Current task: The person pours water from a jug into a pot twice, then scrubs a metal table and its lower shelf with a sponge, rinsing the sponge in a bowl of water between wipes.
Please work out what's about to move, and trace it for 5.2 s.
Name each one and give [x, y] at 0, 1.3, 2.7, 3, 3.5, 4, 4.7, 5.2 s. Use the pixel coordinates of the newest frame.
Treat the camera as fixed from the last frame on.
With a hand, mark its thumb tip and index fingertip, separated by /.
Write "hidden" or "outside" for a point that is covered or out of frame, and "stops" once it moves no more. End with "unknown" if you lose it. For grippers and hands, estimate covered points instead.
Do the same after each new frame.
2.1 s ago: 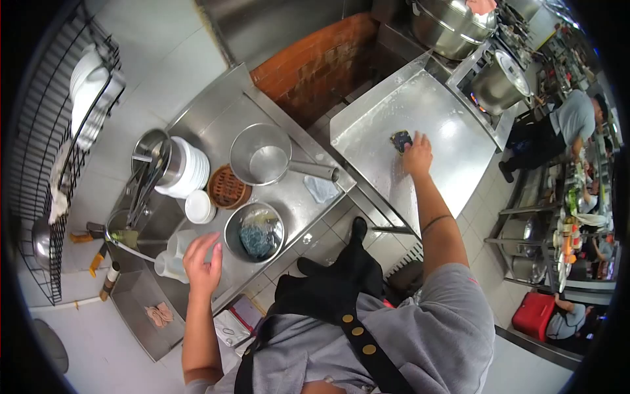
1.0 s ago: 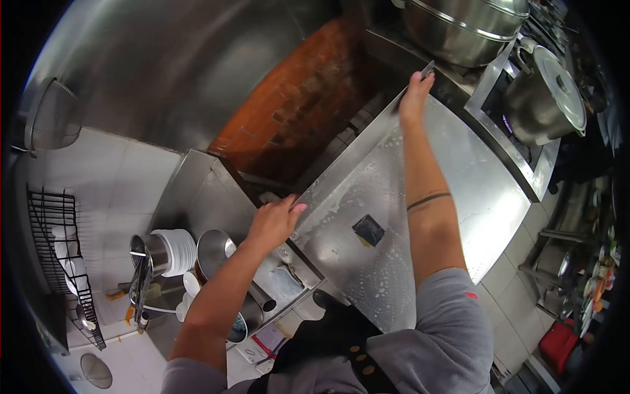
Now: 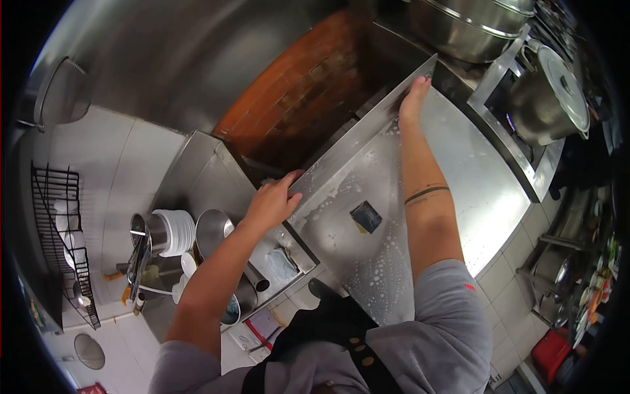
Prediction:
small dark scouring pad: [426, 78] [286, 207] [393, 112] [407, 109] [414, 99] [519, 190] [321, 198] [304, 239]
left hand: [299, 198]/[298, 171] [276, 179]/[302, 171] [299, 203]/[303, 182] [297, 200]/[298, 179] [299, 201]/[301, 181] [298, 201]/[301, 180] [297, 200]/[299, 180] [258, 329]/[257, 318]
right hand: [411, 82]/[421, 83] [269, 219]/[298, 196] [376, 109]/[399, 106] [385, 111]/[405, 107] [403, 113]/[422, 96] [494, 187]/[522, 186] [312, 215]/[323, 193] [311, 252]/[304, 239]

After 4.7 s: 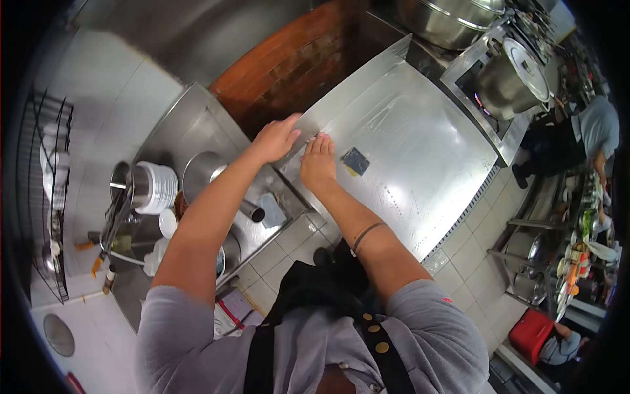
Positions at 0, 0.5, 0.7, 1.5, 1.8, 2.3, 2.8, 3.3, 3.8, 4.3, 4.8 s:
dark green and yellow sponge: [355, 162] [355, 162] [355, 162] [335, 197] [331, 185] [326, 166] [357, 197] [403, 148] [446, 126] [424, 101] [428, 101]
small dark scouring pad: [313, 142] [296, 179] [326, 183] hidden hidden hidden hidden hidden hidden hidden hidden
left hand: [298, 131]/[300, 115] [260, 246]/[262, 228] [239, 296]/[241, 289] [169, 294]/[168, 291] [137, 236]/[138, 233] [132, 208]/[136, 202] [129, 210]/[130, 214] [206, 283]/[191, 277] [335, 278]/[331, 262] [374, 257]/[370, 259] [334, 233]/[333, 239]
right hand: [304, 158]/[315, 138] [302, 191]/[296, 179] [335, 188]/[327, 179] [324, 217]/[330, 189] [352, 187]/[369, 168] [309, 189]/[330, 170] [334, 220]/[357, 202] [376, 171]/[396, 150] [419, 143]/[434, 124] [412, 117]/[417, 97] [317, 173]/[307, 149]

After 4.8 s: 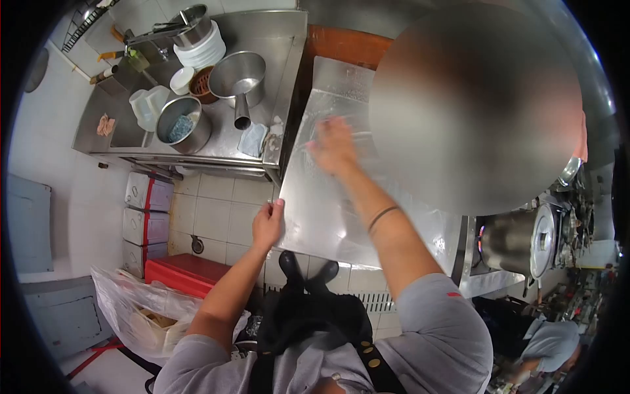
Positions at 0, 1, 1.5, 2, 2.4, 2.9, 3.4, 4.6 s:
dark green and yellow sponge: [445, 188] [450, 194] [385, 206] [302, 205] [342, 222] [388, 240] [424, 254] [431, 171]
left hand: [279, 203]/[275, 209] [298, 218]/[294, 194] [291, 216]/[280, 196] [289, 217]/[272, 196] [251, 210]/[259, 199] [282, 273]/[285, 265] [303, 250]/[286, 241] [296, 204]/[284, 193]
right hand: [314, 148]/[326, 125] [432, 192]/[450, 184] [372, 231]/[380, 202] [305, 232]/[304, 202] [331, 211]/[339, 184] [342, 266]/[340, 241] [426, 270]/[415, 253] [406, 178]/[424, 160]

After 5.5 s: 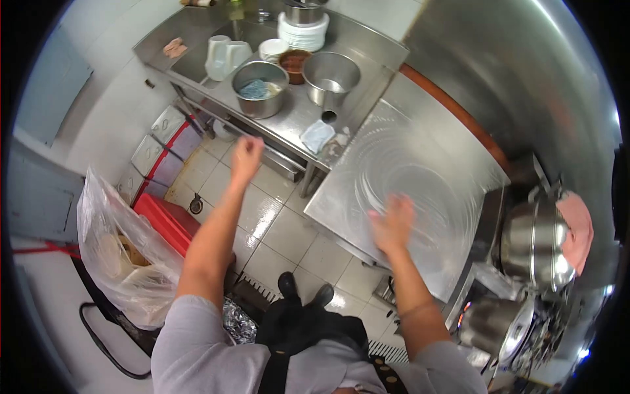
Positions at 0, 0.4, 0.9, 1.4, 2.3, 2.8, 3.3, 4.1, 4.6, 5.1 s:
dark green and yellow sponge: [450, 216] [449, 208] [327, 232] [299, 237] [342, 215] [338, 188] [349, 215] [342, 227] [364, 204] [412, 207]
round steel bowl: [260, 89] [260, 90] [258, 210] [301, 244] [297, 244] [298, 239] [311, 248] [302, 249] [302, 256] [302, 256]
blue mesh scrubbing cloth: [254, 90] [259, 91] [258, 209] [293, 242] [333, 220] [333, 193] [309, 250] [303, 250] hidden hidden
left hand: [260, 143]/[256, 143] [242, 101]/[240, 105] [240, 226]/[239, 227] [289, 254]/[288, 257] [284, 245]/[283, 248] [281, 241]/[283, 235] [294, 249]/[296, 245] [294, 254]/[293, 255] [292, 239]/[286, 239] [327, 210]/[322, 205]
right hand: [373, 215]/[394, 197] [431, 205]/[448, 199] [337, 242]/[328, 231] [301, 243]/[297, 233] [333, 219]/[338, 209] [343, 193]/[345, 182] [348, 222]/[348, 212] [343, 229]/[344, 221] [347, 209]/[362, 195] [401, 204]/[415, 198]

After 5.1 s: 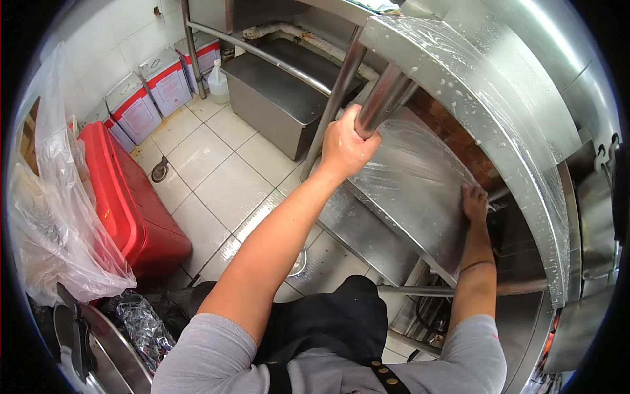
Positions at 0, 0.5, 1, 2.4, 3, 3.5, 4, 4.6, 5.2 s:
dark green and yellow sponge: [470, 191] [418, 147] [406, 132] hidden [450, 211] hidden hidden hidden hidden
left hand: [377, 131]/[366, 122] [372, 133]/[365, 121] [371, 132]/[365, 120] [370, 139]/[364, 134] [389, 132]/[382, 127] [398, 142]/[393, 139] [396, 139]/[391, 134] [391, 139]/[387, 135] [389, 145]/[386, 134]
right hand: [457, 184]/[471, 181] [409, 149]/[423, 139] [395, 139]/[410, 134] [454, 210]/[470, 209] [425, 219]/[449, 203] [392, 190]/[407, 173] [396, 198]/[411, 179] [433, 202]/[448, 192] [417, 135]/[428, 131]

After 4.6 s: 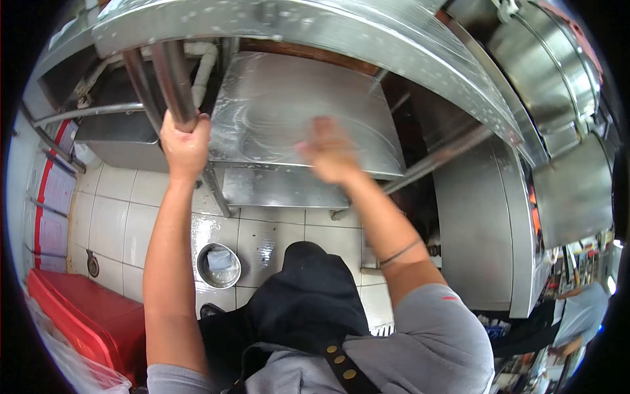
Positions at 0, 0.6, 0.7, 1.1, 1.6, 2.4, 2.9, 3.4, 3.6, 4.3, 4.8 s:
left hand: [202, 114]/[195, 113] [201, 122]/[194, 113] [201, 121]/[193, 111] [203, 124]/[193, 109] [204, 123]/[196, 114] [202, 127]/[195, 125] [201, 126]/[193, 126] [201, 128]/[194, 127] [200, 127]/[196, 127] [201, 132]/[194, 128] [202, 138]/[193, 132]
right hand: [305, 140]/[321, 118] [255, 81]/[270, 69] [302, 70]/[312, 60] [227, 60]/[244, 43] [306, 76]/[318, 73] [240, 166]/[243, 130] [247, 187]/[242, 153] [246, 174]/[229, 155] [336, 173]/[342, 154] [339, 93]/[360, 91] [245, 147]/[236, 127]

